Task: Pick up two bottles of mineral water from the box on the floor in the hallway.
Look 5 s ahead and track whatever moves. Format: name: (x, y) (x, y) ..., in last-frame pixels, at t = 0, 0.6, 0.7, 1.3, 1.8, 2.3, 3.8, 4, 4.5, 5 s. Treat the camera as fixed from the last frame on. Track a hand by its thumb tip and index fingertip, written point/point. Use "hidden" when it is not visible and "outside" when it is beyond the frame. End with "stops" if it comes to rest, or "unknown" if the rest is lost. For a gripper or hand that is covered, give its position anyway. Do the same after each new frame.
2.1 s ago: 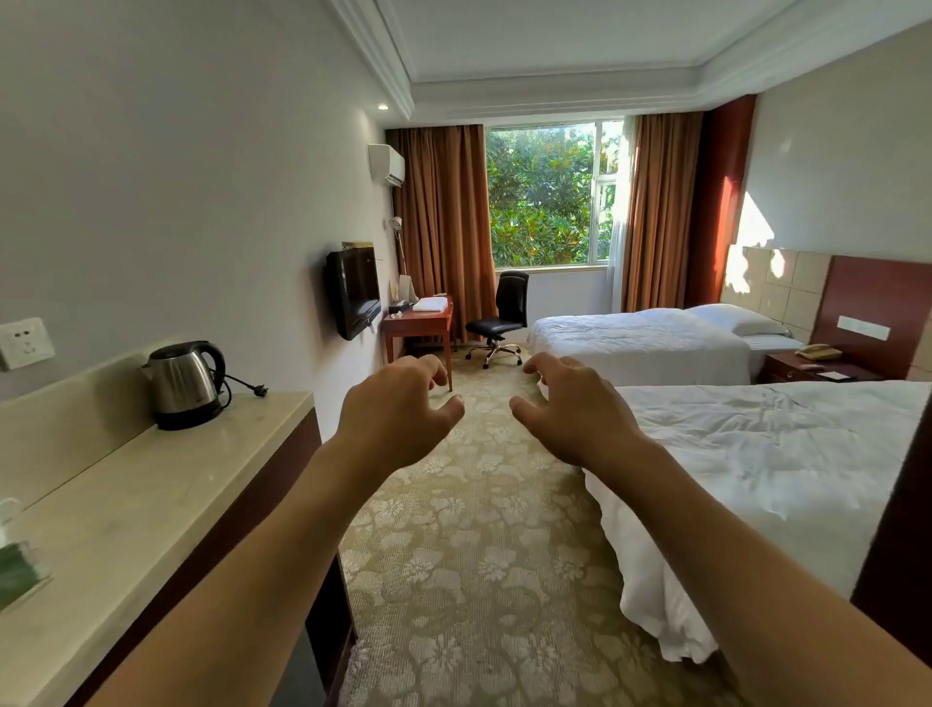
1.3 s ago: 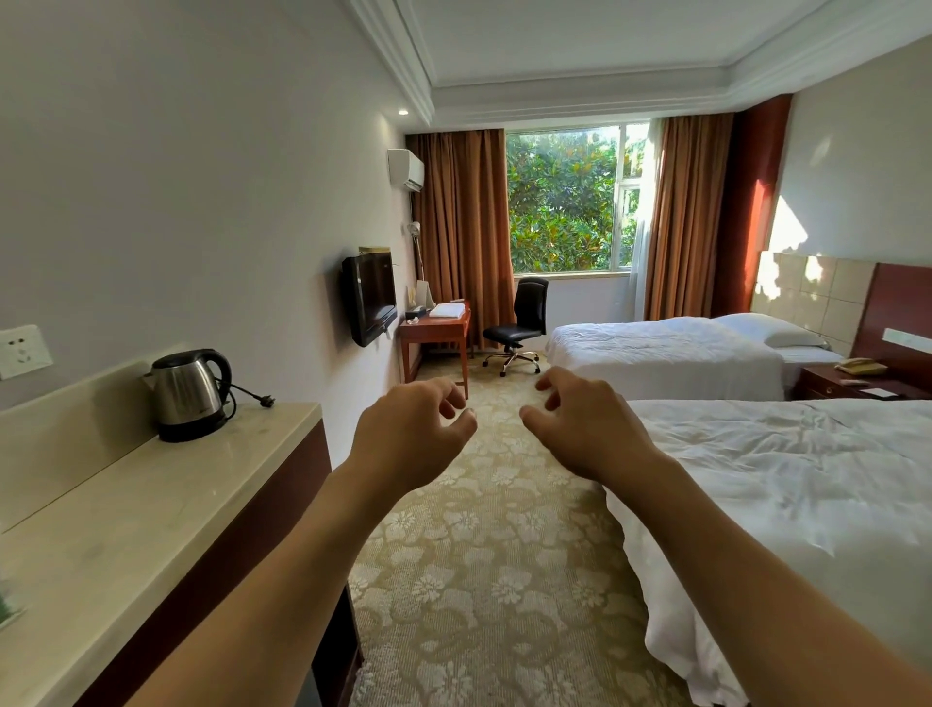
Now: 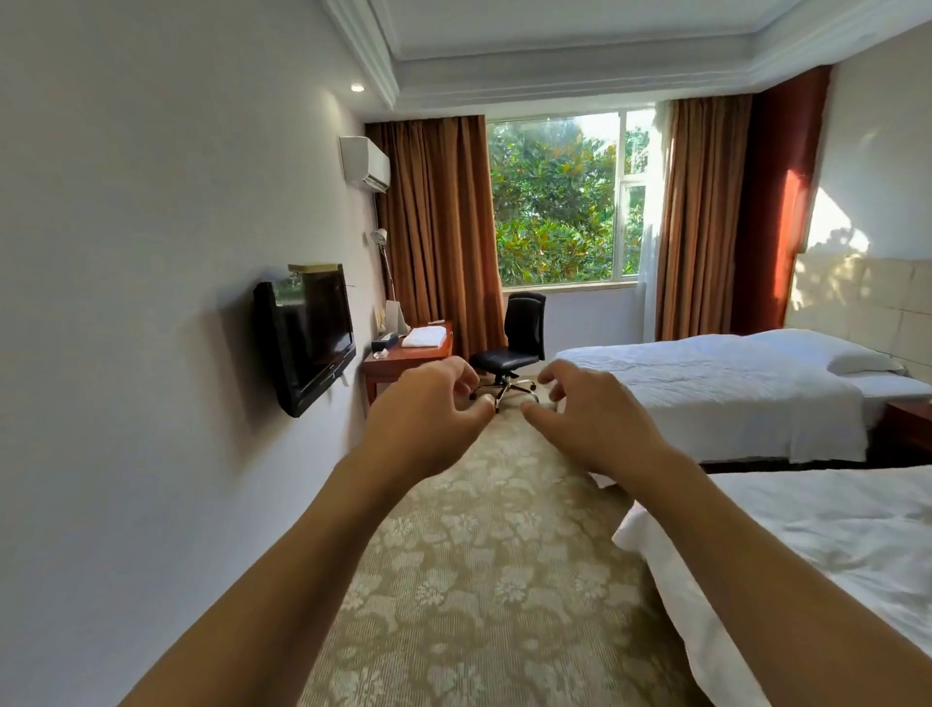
left hand: (499, 391)/(485, 376) (484, 306)/(479, 305) (480, 294)/(474, 291) (483, 276)/(478, 274) (481, 265)/(476, 263) (473, 258)/(469, 257) (460, 277)/(459, 277) (494, 275)/(496, 275) (474, 300)/(477, 301) (461, 313)/(468, 312)
right hand: (517, 392)/(532, 369) (499, 303)/(504, 298) (492, 291)/(496, 287) (489, 277)/(491, 272) (488, 265)/(489, 262) (476, 256)/(478, 254) (450, 273)/(441, 270) (475, 274)/(467, 269) (451, 293)/(443, 290) (437, 305)/(427, 299)

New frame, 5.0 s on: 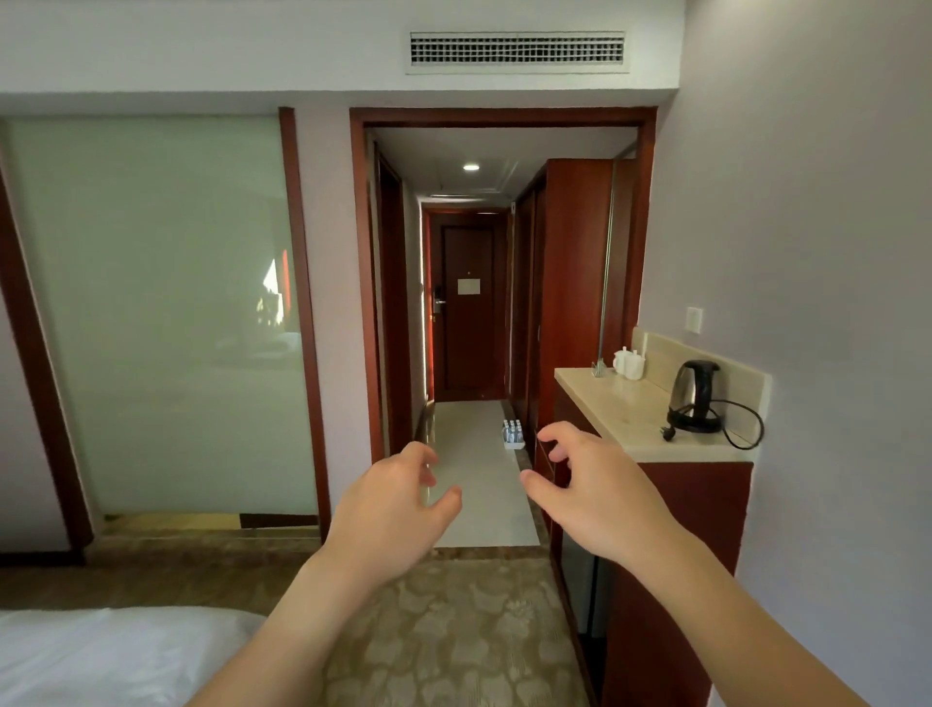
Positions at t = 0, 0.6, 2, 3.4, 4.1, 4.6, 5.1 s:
left hand: (463, 475)/(447, 450) (455, 360)/(448, 356) (466, 303)/(464, 302) (464, 287)/(462, 286) (474, 288)/(472, 287) (495, 297)/(495, 297) (506, 316)/(506, 315)
right hand: (518, 460)/(528, 418) (475, 351)/(482, 344) (471, 301)/(476, 300) (467, 286)/(470, 285) (476, 285)/(479, 284) (496, 296)/(500, 297) (507, 317)/(511, 318)

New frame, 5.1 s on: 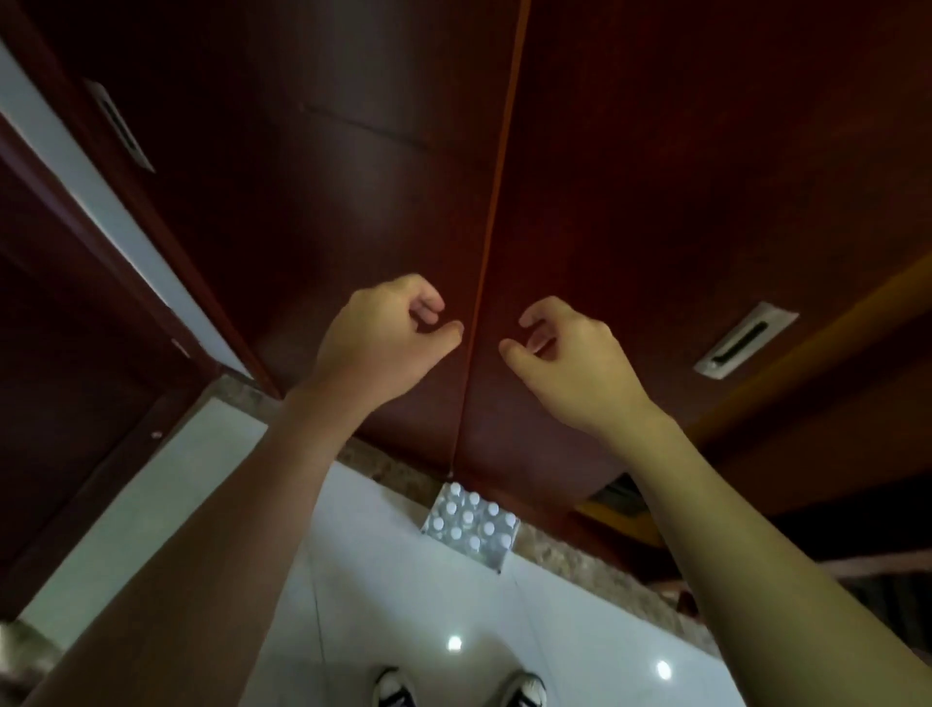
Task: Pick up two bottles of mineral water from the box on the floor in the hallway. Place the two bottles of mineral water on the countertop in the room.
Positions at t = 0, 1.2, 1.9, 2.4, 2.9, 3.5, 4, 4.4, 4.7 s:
clear water bottle with white cap: (475, 547) (479, 553) (556, 386) hidden hidden hidden hidden hidden hidden
clear water bottle with white cap: (501, 545) (503, 544) (610, 383) hidden hidden hidden hidden hidden hidden
left hand: (460, 322)/(446, 311) (484, 556)/(471, 541) (581, 407)/(550, 368) outside unknown
right hand: (499, 338)/(517, 325) (489, 549)/(502, 539) (576, 400)/(602, 370) outside unknown

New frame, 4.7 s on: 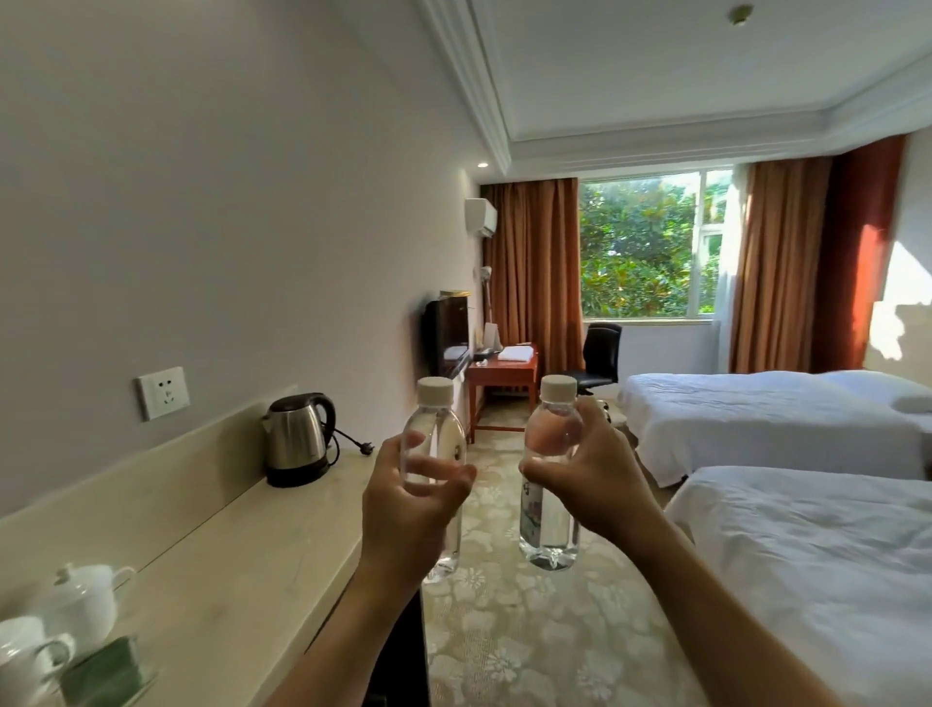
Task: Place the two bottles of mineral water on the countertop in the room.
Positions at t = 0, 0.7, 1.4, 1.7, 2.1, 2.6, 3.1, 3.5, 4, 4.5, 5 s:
clear water bottle with white cap: (433, 477) (339, 405) (228, 468) (236, 492) (235, 496) (207, 490) (194, 488) (190, 491) (191, 490) (188, 493) (209, 468)
clear water bottle with white cap: (552, 474) (393, 391) (256, 447) (264, 468) (265, 472) (232, 472) (218, 474) (213, 478) (211, 480) (210, 480) (227, 454)
left hand: (468, 461)/(429, 433) (365, 393)/(335, 385) (250, 474)/(221, 471) (252, 497)/(224, 500) (263, 503)/(214, 515) (233, 498)/(200, 507) (220, 498)/(183, 513) (212, 513)/(182, 510) (215, 509)/(178, 513) (205, 523)/(177, 511) (198, 512)/(189, 505)
right hand: (517, 461)/(543, 411) (378, 390)/(387, 368) (248, 464)/(244, 440) (253, 483)/(249, 462) (263, 504)/(258, 479) (235, 507)/(232, 488) (220, 508)/(221, 485) (227, 510)/(218, 491) (225, 511)/(214, 492) (226, 512)/(215, 491) (223, 490)/(222, 486)

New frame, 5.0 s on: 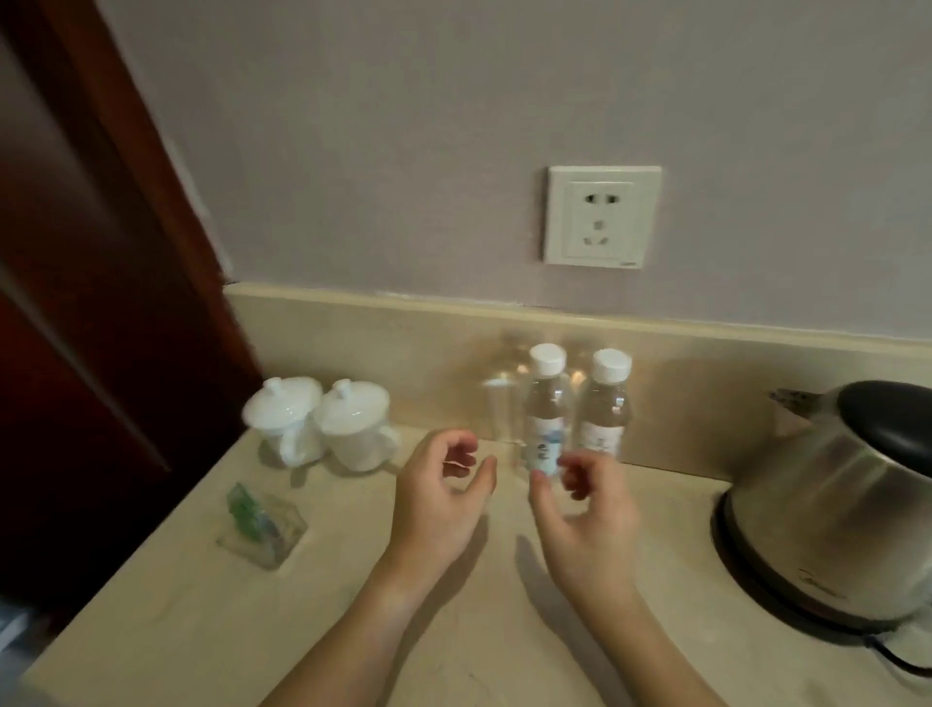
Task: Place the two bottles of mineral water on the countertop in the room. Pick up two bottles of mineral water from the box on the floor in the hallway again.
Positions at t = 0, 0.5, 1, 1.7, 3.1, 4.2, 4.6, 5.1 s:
left hand: (478, 460)/(465, 443) outside unknown
right hand: (514, 472)/(533, 461) outside unknown

